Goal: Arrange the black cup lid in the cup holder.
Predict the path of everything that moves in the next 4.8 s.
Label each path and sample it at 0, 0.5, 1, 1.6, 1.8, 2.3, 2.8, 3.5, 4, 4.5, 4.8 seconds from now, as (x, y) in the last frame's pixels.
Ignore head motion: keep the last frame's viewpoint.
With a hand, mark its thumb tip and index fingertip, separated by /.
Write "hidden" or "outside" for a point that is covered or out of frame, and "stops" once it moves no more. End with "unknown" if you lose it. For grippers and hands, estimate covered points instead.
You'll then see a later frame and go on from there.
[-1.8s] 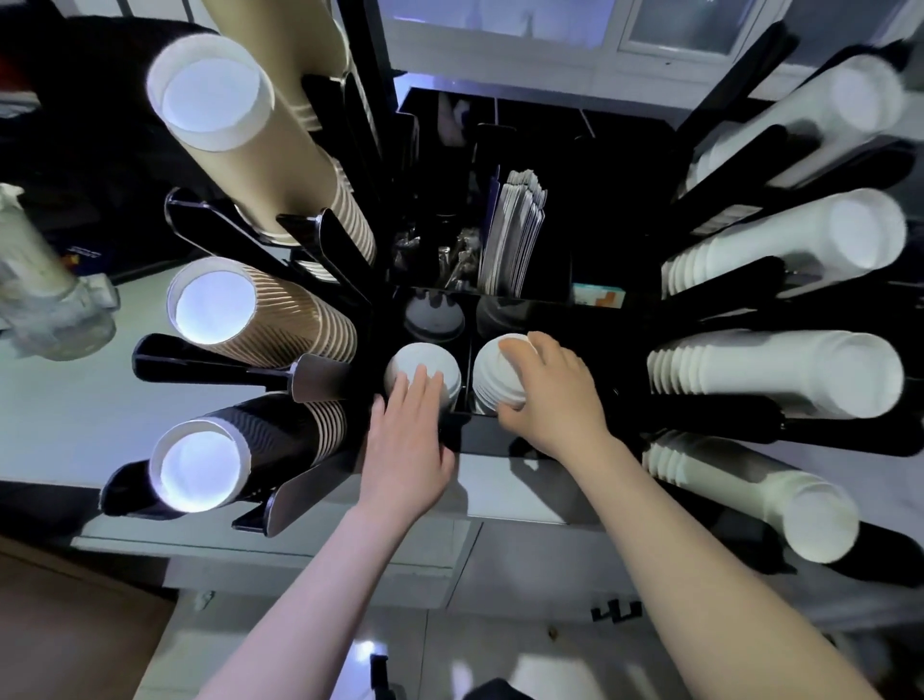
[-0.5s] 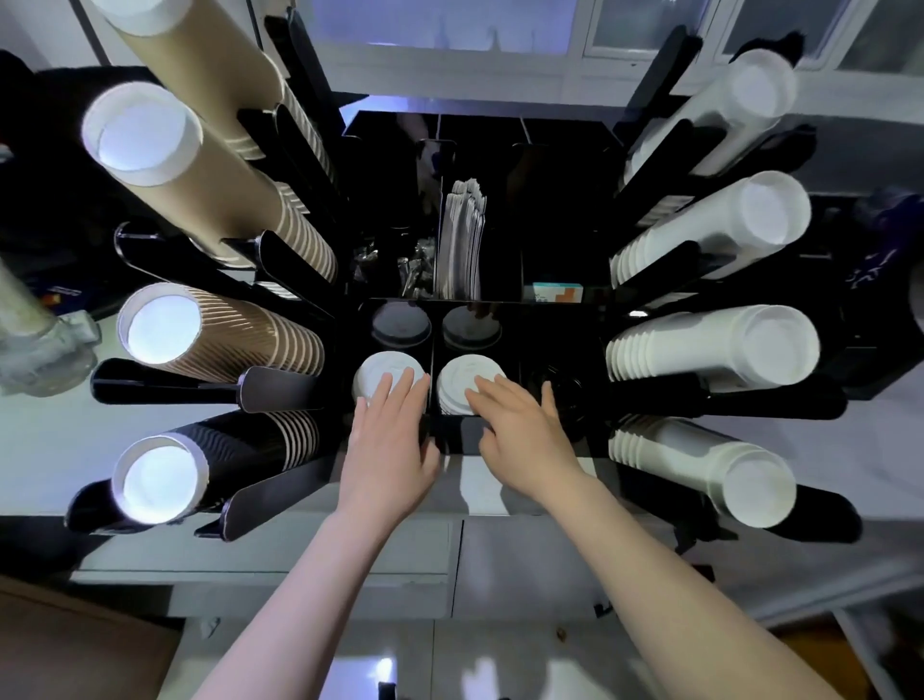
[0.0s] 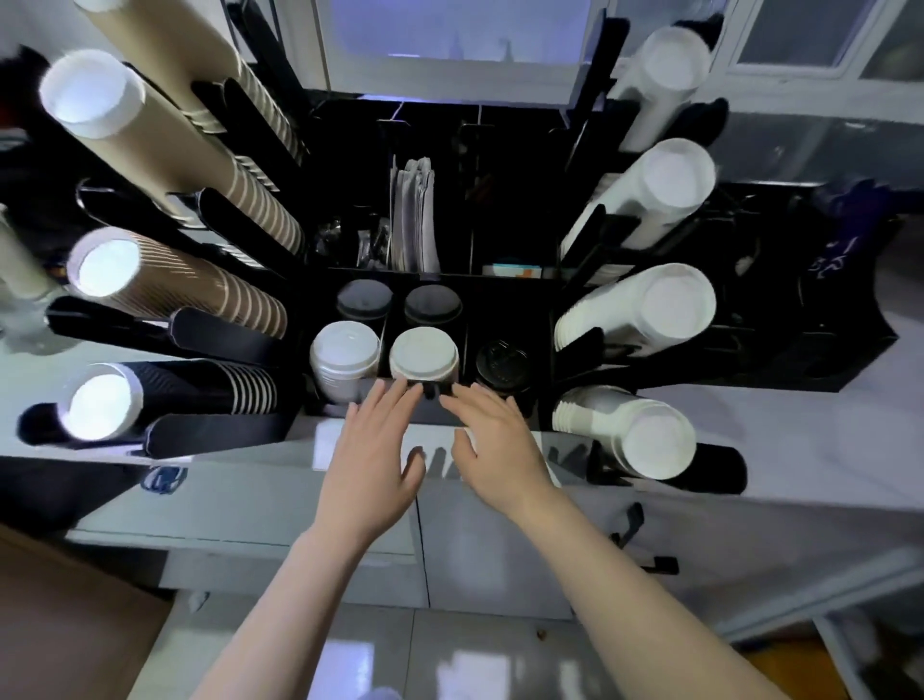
stack of black cup lids: hidden hidden hidden (608, 332) (608, 332) (608, 332) (607, 325) (621, 307) (705, 292) (682, 343) (687, 339)
left hand: (416, 445)/(418, 381) (470, 549)/(471, 465) (736, 648)/(748, 561) (906, 471)/(894, 412) (859, 419)/(845, 364) (732, 356)/(712, 313) (680, 390)/(648, 331) (684, 401)/(656, 342) (711, 403)/(677, 349) (724, 430)/(662, 386) (727, 429)/(664, 384)
right hand: (460, 425)/(442, 389) (535, 547)/(518, 494) (801, 612)/(770, 549) outside outside/(907, 385) (825, 338)/(807, 311) (670, 336)/(652, 286) (686, 322)/(670, 257) (780, 314)/(784, 245) (758, 354)/(728, 297) (756, 351)/(729, 286)

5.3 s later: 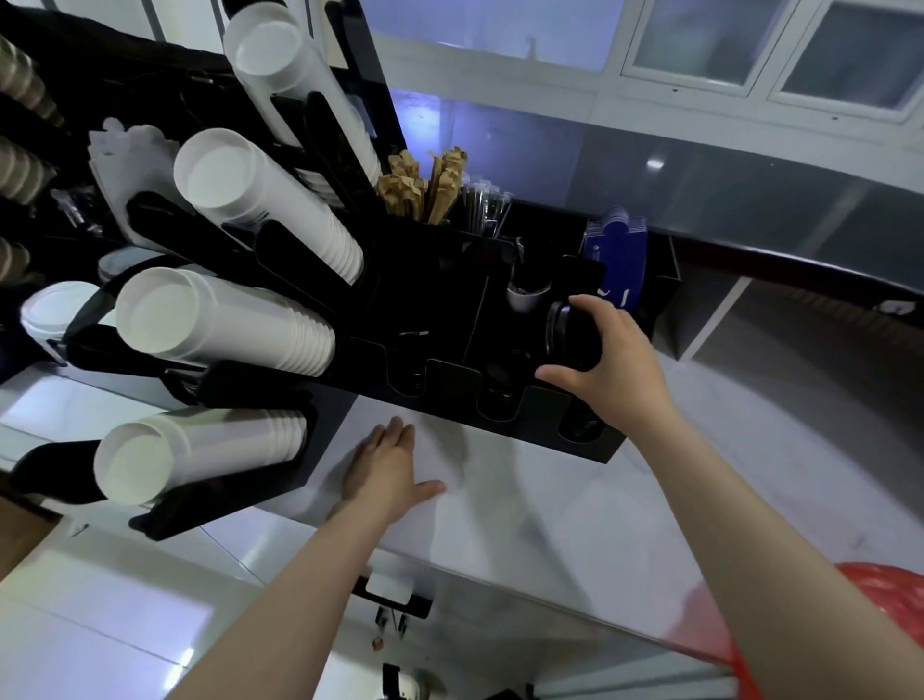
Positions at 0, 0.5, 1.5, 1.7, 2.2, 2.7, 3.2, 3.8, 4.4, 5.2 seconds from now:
stack of black cup lids: (570, 333) (589, 398) hidden hidden hidden hidden hidden hidden hidden (585, 396)
black cup lid: (501, 378) (501, 378) (501, 378) (501, 378) (498, 364) (509, 340) (494, 343) (456, 354) (407, 336) (414, 335)
black cup lid: hidden hidden hidden hidden hidden (514, 334) (507, 333) (494, 334) (502, 365) hidden
left hand: (443, 474)/(406, 412) (442, 474)/(406, 411) (441, 475)/(406, 413) (443, 475)/(409, 412) (442, 480)/(408, 414) (443, 482)/(410, 416) (473, 363)/(468, 350) (441, 363)/(443, 363) (386, 349)/(384, 347) (390, 348)/(392, 344)
right hand: (534, 369)/(573, 295) (565, 431)/(576, 349) (587, 409)/(571, 373) (527, 374)/(526, 348) (505, 382)/(506, 365) (514, 366)/(519, 344) (502, 374)/(511, 354) (507, 354)/(506, 338) (522, 396)/(513, 380) (442, 369)/(440, 344)

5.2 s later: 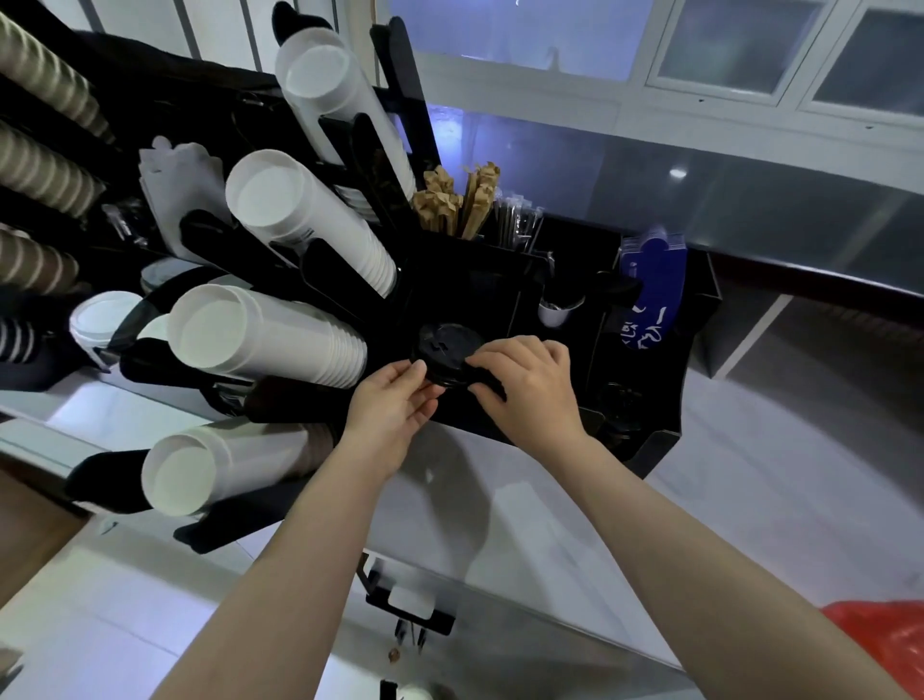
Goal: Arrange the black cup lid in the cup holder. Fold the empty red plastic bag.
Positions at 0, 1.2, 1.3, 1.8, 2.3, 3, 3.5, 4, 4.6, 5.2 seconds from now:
left hand: (423, 363)/(424, 358) (442, 495)/(411, 422) (443, 497)/(411, 424) (444, 496)/(411, 424) (441, 497)/(409, 426) (439, 497)/(413, 426) (486, 499)/(475, 435) (523, 515)/(520, 442) outside/(793, 637) outside
right hand: (474, 385)/(473, 360) (439, 395)/(445, 373) (457, 384)/(450, 371) (435, 394)/(442, 365) (537, 406)/(530, 388) (532, 424)/(529, 391) (617, 476)/(619, 431) (592, 492)/(595, 443) outside unknown

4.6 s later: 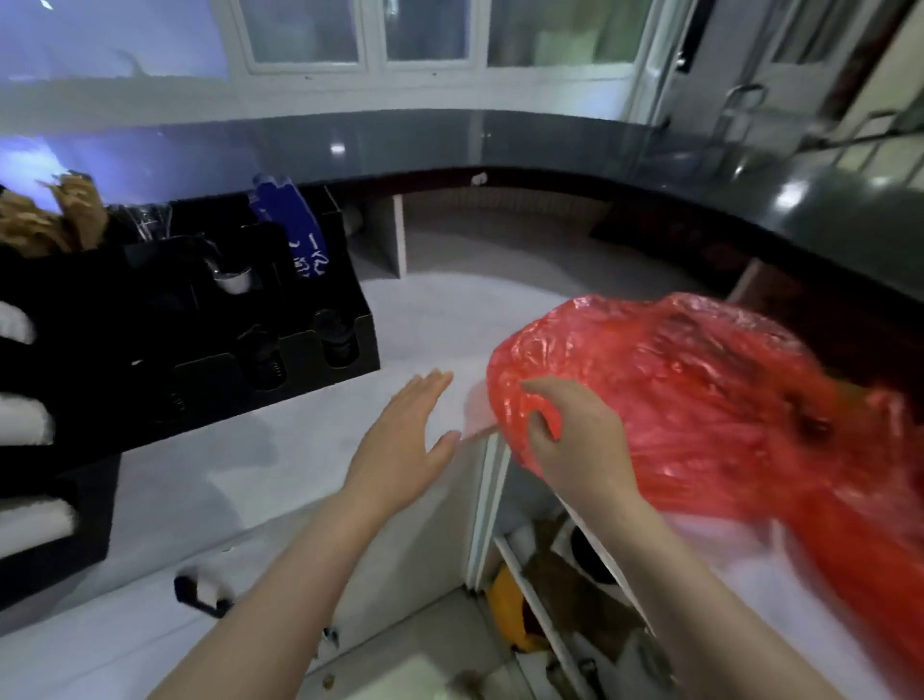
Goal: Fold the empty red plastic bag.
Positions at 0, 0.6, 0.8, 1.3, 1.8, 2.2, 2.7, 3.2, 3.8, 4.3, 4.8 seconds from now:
red plastic bag: (679, 404) (689, 432) (753, 432) (787, 434) (758, 476) (713, 495) (718, 503) (727, 535) (718, 531) (734, 502) (743, 485)
left hand: (456, 426)/(447, 365) (640, 473)/(627, 371) (708, 485)/(668, 353) (638, 408)/(611, 378) (591, 451)/(591, 445) (505, 443)/(509, 448) (481, 458)/(485, 442) (500, 479)/(486, 463) (557, 416)/(559, 407) (622, 350)/(630, 319) (664, 363)/(676, 375)
right hand: (533, 414)/(521, 381) (799, 398)/(788, 402) outside outside outside outside outside outside outside outside outside

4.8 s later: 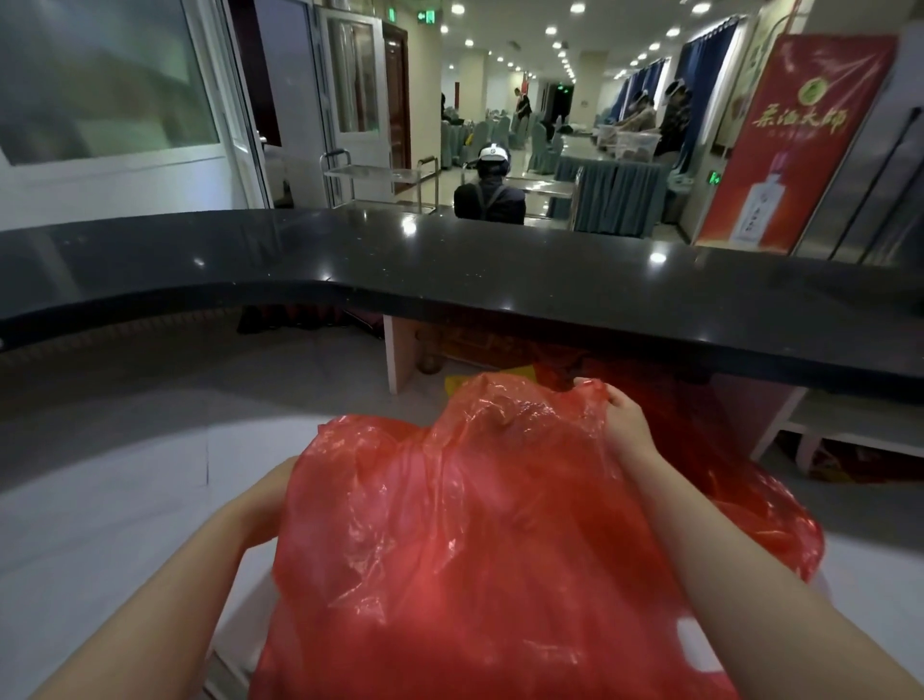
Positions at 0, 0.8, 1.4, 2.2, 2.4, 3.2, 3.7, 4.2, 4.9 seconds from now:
red plastic bag: (469, 541) (462, 566) (514, 551) (540, 542) (548, 547) (537, 532) (536, 572) (535, 598) (532, 605)
left hand: (351, 462)/(367, 470) (322, 427)/(324, 426) (381, 385)/(375, 399) (407, 393)/(411, 414) (408, 392)/(407, 425) (403, 371)/(398, 382) (373, 408)/(363, 389) (351, 500)/(357, 473) (362, 567)/(367, 562)
right hand: (578, 388)/(572, 379) (676, 424)/(662, 407) (793, 467)/(795, 446) (780, 465)/(780, 446) (794, 471)/(803, 449) (750, 446)/(787, 431) (741, 497)/(810, 466) (732, 610)/(748, 612) (681, 636)/(715, 632)

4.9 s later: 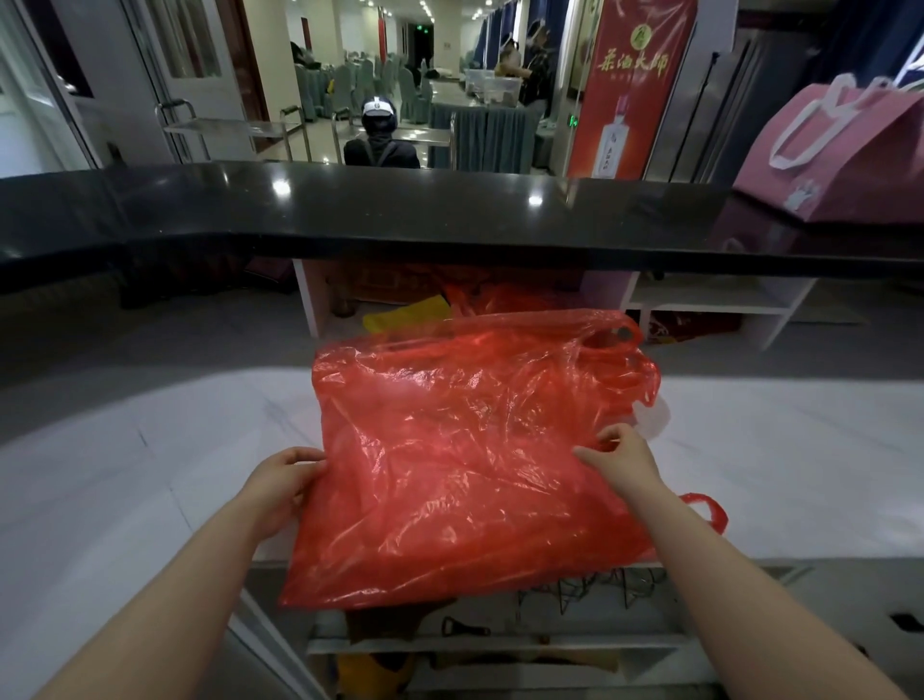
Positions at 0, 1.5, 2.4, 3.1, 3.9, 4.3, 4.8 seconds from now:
red plastic bag: (469, 459) (454, 478) (453, 377) (451, 391) (460, 454) (550, 444) (724, 360)
left hand: (326, 468)/(330, 464) (263, 468)/(277, 445) (276, 392)/(278, 418) (286, 406)/(285, 436) (299, 468)/(280, 455) (382, 427)/(381, 407) (550, 351)/(553, 331)
right hand: (571, 448)/(592, 440) (631, 484)/(582, 454) (587, 381)/(575, 386) (557, 386)/(577, 378) (570, 443)/(584, 452) (693, 457)/(699, 440) (872, 373)/(879, 367)

